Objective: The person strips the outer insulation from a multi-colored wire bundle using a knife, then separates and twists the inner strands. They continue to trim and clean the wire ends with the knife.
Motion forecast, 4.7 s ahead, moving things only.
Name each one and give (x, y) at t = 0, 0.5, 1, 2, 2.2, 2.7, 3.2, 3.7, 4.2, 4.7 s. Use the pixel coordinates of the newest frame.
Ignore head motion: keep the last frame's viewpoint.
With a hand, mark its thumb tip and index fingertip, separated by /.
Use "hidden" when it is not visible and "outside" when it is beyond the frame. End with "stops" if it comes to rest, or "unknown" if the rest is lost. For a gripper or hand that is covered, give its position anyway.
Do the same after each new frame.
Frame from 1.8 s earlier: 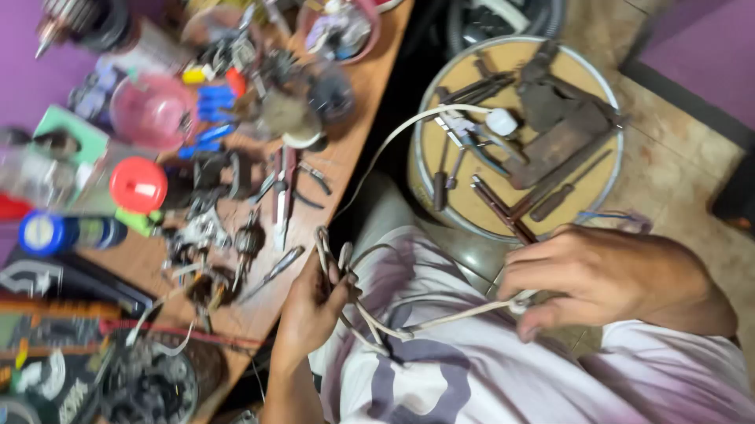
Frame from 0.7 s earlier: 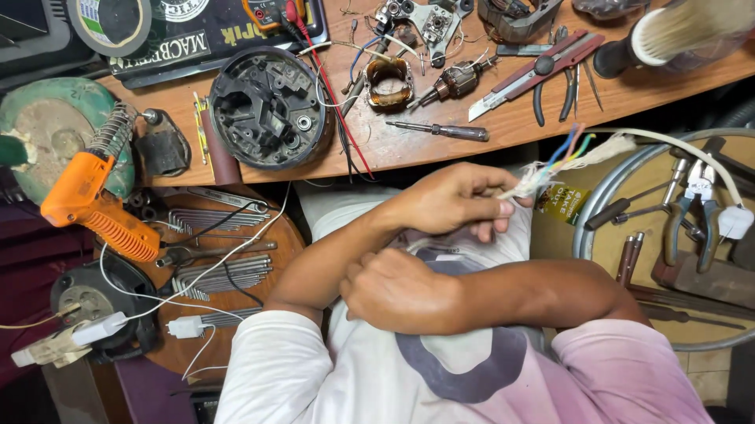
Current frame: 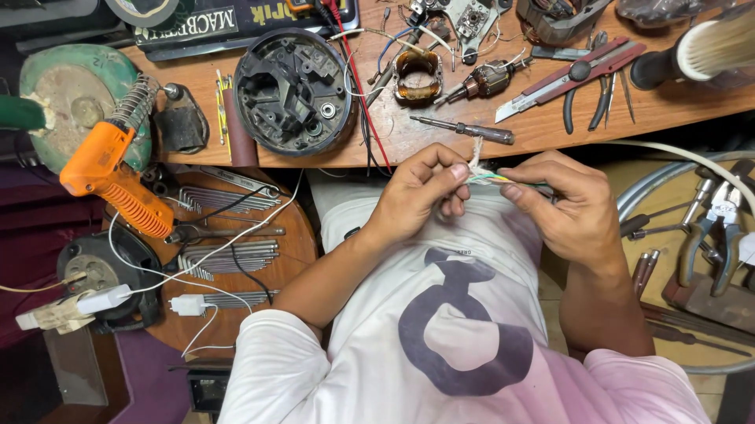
white cable with colored inner wires: (478, 175) (500, 181) (465, 152) (468, 111) (469, 126) (512, 136) (504, 165) (489, 219) (513, 185) (499, 175)
red utility knife: (573, 78) (573, 78) (582, 68) (677, 188) (530, 219) (545, 197) (567, 119) (579, 122) (527, 192) (528, 182)
left hand: (463, 172)/(462, 174) (470, 196)/(481, 191) (441, 171)/(453, 163) (452, 157)/(456, 152) (467, 166)/(477, 157) (496, 210)/(512, 195) (512, 146)/(523, 120) (535, 155)/(531, 124) (511, 181)/(515, 178) (502, 176)/(499, 192)
right hand: (505, 187)/(505, 173) (553, 173)/(548, 169) (554, 103)/(535, 80) (634, 179)/(661, 168) (484, 219)/(510, 190) (504, 191)/(515, 167) (520, 131)/(537, 101) (531, 127)/(547, 112) (517, 178)/(504, 170) (497, 187)/(491, 164)

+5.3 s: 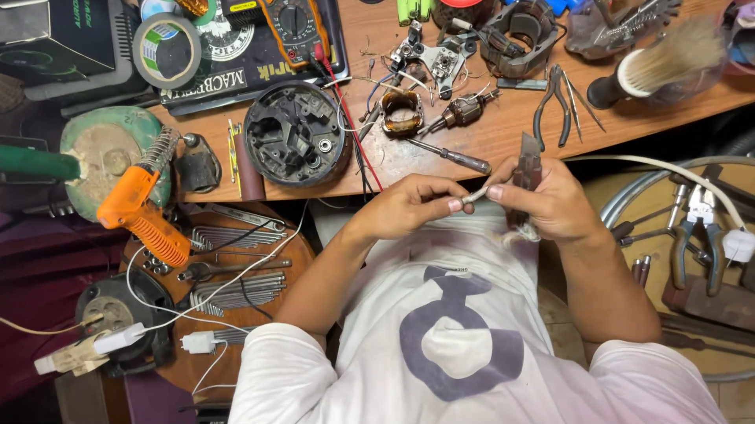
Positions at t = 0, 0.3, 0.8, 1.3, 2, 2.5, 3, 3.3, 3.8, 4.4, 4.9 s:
white cable with colored inner wires: (479, 194) (468, 185) (453, 187) (454, 186) (472, 184) (482, 153) (472, 161) (471, 154) (464, 169) (442, 170) (442, 169)
red utility knife: (526, 174) (507, 184) (497, 166) (584, 146) (592, 127) (600, 148) (488, 176) (487, 184) (484, 163) (546, 147) (548, 143)
clear-handled tester screwdriver: (453, 155) (453, 155) (454, 152) (534, 136) (579, 105) stops
left hand: (462, 203)/(475, 203) (455, 189)/(465, 188) (429, 177)/(442, 183) (422, 169)/(430, 182) (439, 186)/(452, 195) (439, 190)/(450, 181) (435, 187)/(445, 179) (438, 177)/(447, 171) (432, 176)/(434, 169) stops
right hand: (488, 188)/(489, 183) (479, 190)/(479, 187) (475, 176)/(479, 156) (562, 148)/(566, 126) (569, 137)/(593, 125) (599, 158)/(588, 143) (485, 178)/(476, 166) (470, 186)/(475, 161) (490, 168)/(491, 166) (453, 167)/(464, 167) (452, 173)/(463, 169)

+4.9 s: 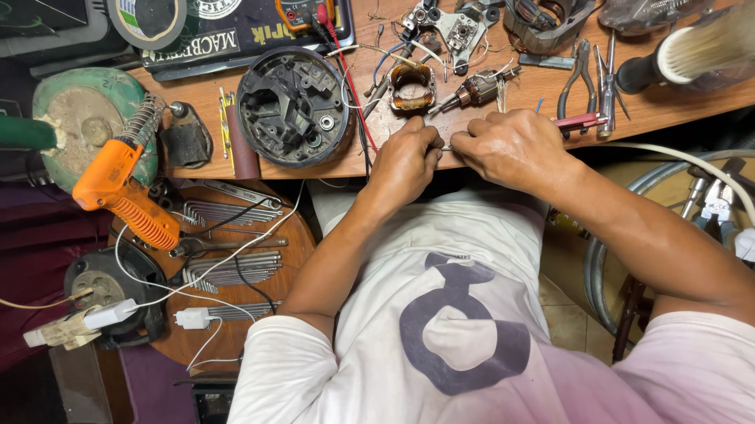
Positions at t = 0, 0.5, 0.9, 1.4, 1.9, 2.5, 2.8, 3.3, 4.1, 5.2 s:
white cable with colored inner wires: (447, 148) (451, 147) (459, 147) (453, 147) (458, 147) (468, 150) (472, 152) (464, 144) (469, 144) (474, 146)
red utility knife: (566, 124) (579, 124) (590, 136) (577, 138) (590, 143) (602, 149) (610, 153) (602, 144) (609, 139) (551, 116)
right hand: (459, 153)/(470, 149) (469, 150)/(480, 149) (477, 145)/(489, 147) (470, 145)/(480, 148) (480, 151)/(489, 150) (493, 155)/(502, 154) (501, 156)/(510, 156) (485, 144)/(497, 150) (492, 147)/(502, 146) (555, 121)/(545, 120)

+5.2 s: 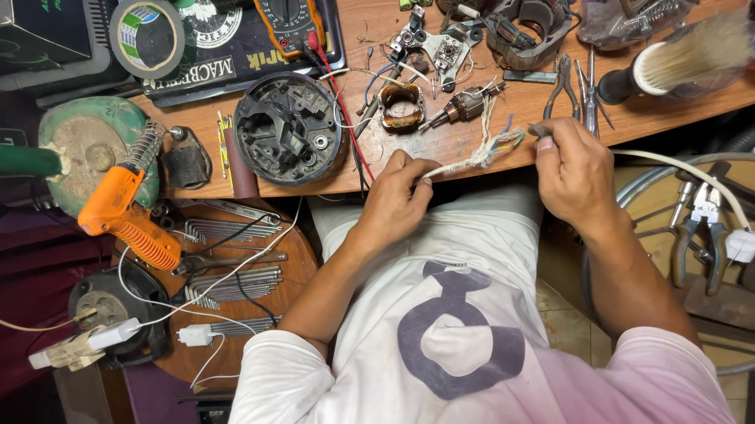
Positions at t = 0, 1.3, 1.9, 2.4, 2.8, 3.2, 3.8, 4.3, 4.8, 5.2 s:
white cable with colored inner wires: (470, 163) (475, 177) (461, 166) (472, 170) (472, 164) (475, 162) (475, 162) (457, 164) (460, 175) (455, 167)
red utility knife: (543, 132) (551, 111) stops
left hand: (428, 182)/(439, 167) (469, 190)/(465, 184) (449, 169)/(456, 169) (461, 185)/(464, 169) (462, 174)/(455, 161) (465, 182)/(460, 167) (465, 187)/(461, 169) (447, 178)/(450, 172) (443, 186)/(452, 185) (448, 182)/(448, 171)
right hand: (546, 137)/(537, 136) (478, 186)/(480, 195) (476, 174)/(474, 175) (508, 161)/(496, 169) (473, 181)/(479, 172) (479, 171)/(490, 160) (489, 170)/(512, 165) (463, 184)/(478, 173) (460, 182)/(461, 187) (460, 181)/(468, 166)

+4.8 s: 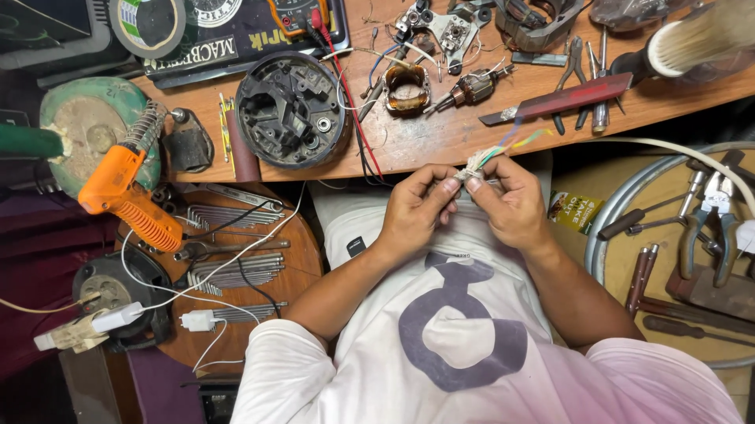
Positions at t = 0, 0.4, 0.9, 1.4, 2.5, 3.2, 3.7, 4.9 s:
white cable with colored inner wires: (470, 171) (465, 162) (465, 160) (472, 161) (475, 163) (480, 157) (479, 163) (473, 153)
red utility knife: (566, 98) (566, 98) (566, 98) (566, 98) (566, 98) (566, 98) (566, 98) (479, 181)
left hand: (453, 181)/(461, 181) (458, 178)/(457, 167) (453, 172)/(456, 162) (465, 176)/(464, 161) (461, 170)/(465, 162) (462, 173)/(467, 167) (471, 189)/(467, 176) (456, 170)/(462, 160)
right hand: (469, 178)/(470, 183) (469, 177)/(477, 162) (455, 199)/(463, 191) (475, 172)/(476, 172) (474, 172)/(487, 162) (514, 143)/(512, 133) (486, 172)/(508, 162) (476, 189)/(476, 165)

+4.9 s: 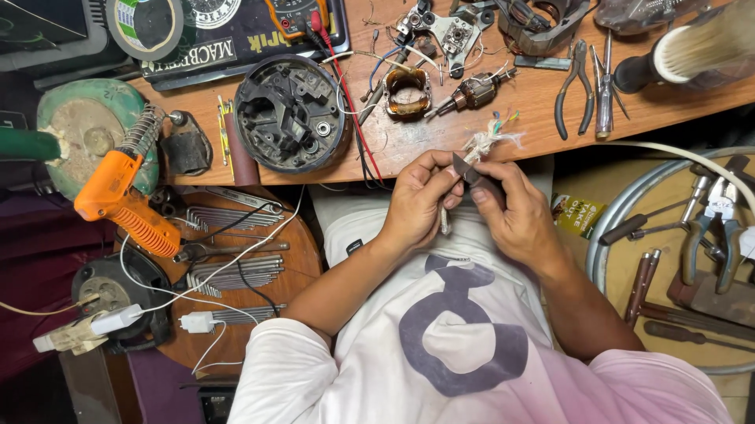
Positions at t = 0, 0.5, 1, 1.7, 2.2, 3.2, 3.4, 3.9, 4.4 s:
red utility knife: (481, 183) (473, 181) (472, 183) (510, 175) (581, 145) (533, 125) (532, 109) stops
small dark-handled cutting pliers: (576, 86) (576, 86) (576, 86) (576, 86) (576, 86) (576, 86) (576, 86) (580, 73) (601, 88)
left hand: (457, 170)/(463, 159) (457, 185)/(455, 170) (446, 174)/(456, 156) (464, 187)/(469, 174) (458, 180)/(461, 176) (450, 172)/(449, 171) (453, 173)/(452, 172) (453, 173)/(452, 173) (441, 165)/(443, 168)
right hand: (478, 190)/(477, 165) (468, 189)/(467, 159) (468, 193)/(471, 153) (478, 168)/(485, 168) (556, 132)/(551, 135) (533, 110)/(557, 76) (548, 106)/(569, 73) (545, 108)/(579, 88) (590, 125)/(606, 100)

